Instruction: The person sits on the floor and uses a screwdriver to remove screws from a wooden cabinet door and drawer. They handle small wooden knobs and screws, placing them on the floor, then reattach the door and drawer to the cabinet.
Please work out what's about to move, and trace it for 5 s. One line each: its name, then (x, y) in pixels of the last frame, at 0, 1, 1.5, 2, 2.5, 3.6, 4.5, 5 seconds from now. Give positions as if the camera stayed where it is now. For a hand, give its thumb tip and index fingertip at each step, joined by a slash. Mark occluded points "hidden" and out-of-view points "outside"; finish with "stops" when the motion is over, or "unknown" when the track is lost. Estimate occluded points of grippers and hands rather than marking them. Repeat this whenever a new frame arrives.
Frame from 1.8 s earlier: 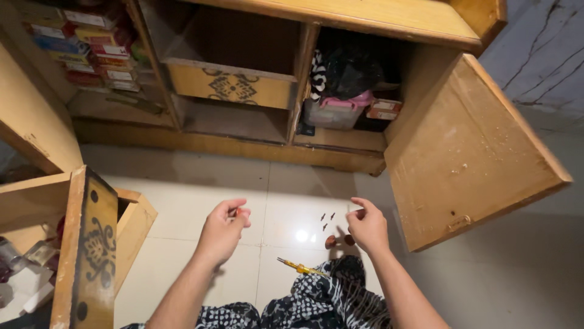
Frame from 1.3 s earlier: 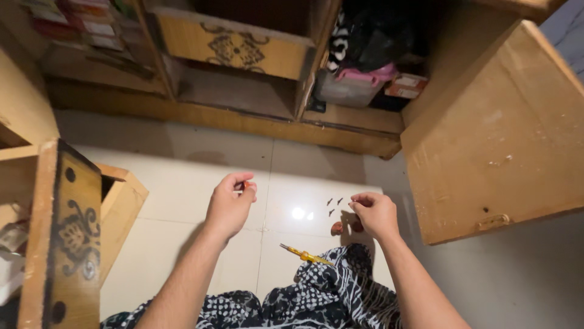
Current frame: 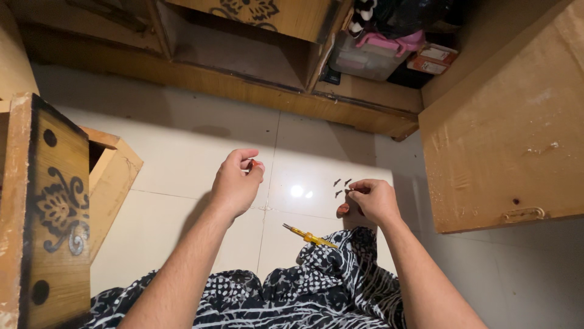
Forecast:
reddish-brown wooden knob: (251, 165) (252, 167) (283, 193) (330, 232) (493, 189) hidden (358, 173) (345, 177)
left hand: (259, 166)/(254, 153) (261, 170)/(255, 157) (262, 162)/(259, 153) (309, 199)/(310, 182) (212, 139)/(225, 130) (216, 141)/(230, 134) (229, 138)/(240, 134) (229, 138)/(241, 133)
right hand: (352, 194)/(353, 187) (352, 197)/(355, 189) (377, 177)/(378, 172) (317, 218)/(315, 202) (460, 173)/(448, 167) (379, 182)/(375, 179) (357, 179)/(363, 163) (348, 183)/(353, 170)

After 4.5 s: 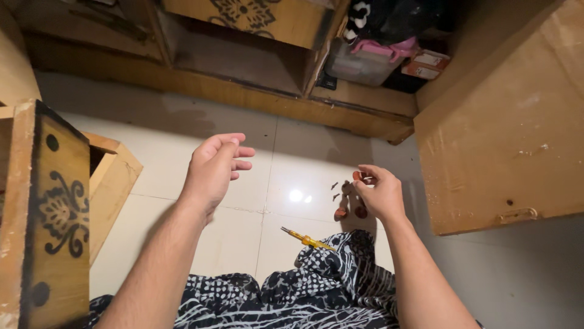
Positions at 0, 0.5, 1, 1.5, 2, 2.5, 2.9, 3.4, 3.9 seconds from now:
reddish-brown wooden knob: (358, 175) (345, 180) (345, 180) (344, 181) (334, 174) stops
small metal screw: (345, 185) (345, 185) (345, 185) (345, 185) (345, 185) (357, 191) (354, 179) (355, 176) (344, 178)
right hand: (356, 182)/(362, 166) (348, 186)/(352, 172) (349, 186)/(353, 174) (348, 188)/(351, 177) (362, 181)/(364, 172) (368, 194)/(358, 186) (358, 184)/(351, 165) (361, 180)/(353, 163) (351, 179)/(346, 172)

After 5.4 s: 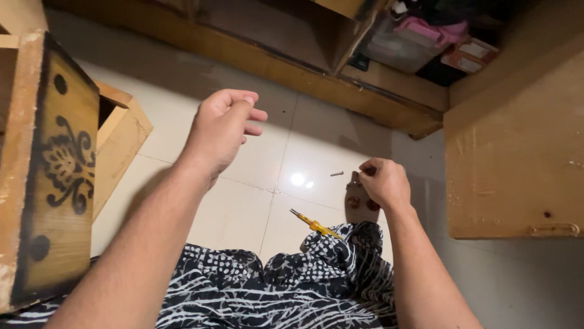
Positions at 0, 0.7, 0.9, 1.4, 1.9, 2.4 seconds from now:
small metal screw: (337, 174) (337, 174) (346, 168) (369, 156) (390, 144) (378, 172)
small metal screw: (360, 172) (320, 151) (311, 148) (308, 158) (306, 167) (361, 172)
left hand: (246, 103)/(254, 102) (314, 156)/(317, 150) (311, 154)/(308, 150) (307, 166)/(302, 162) (308, 174)/(302, 170) (360, 177)/(357, 173)
right hand: (362, 174)/(363, 167) (351, 167)/(346, 158) (345, 186)/(342, 181) (349, 189)/(347, 181) (385, 150)/(387, 142) (376, 177)/(375, 172)

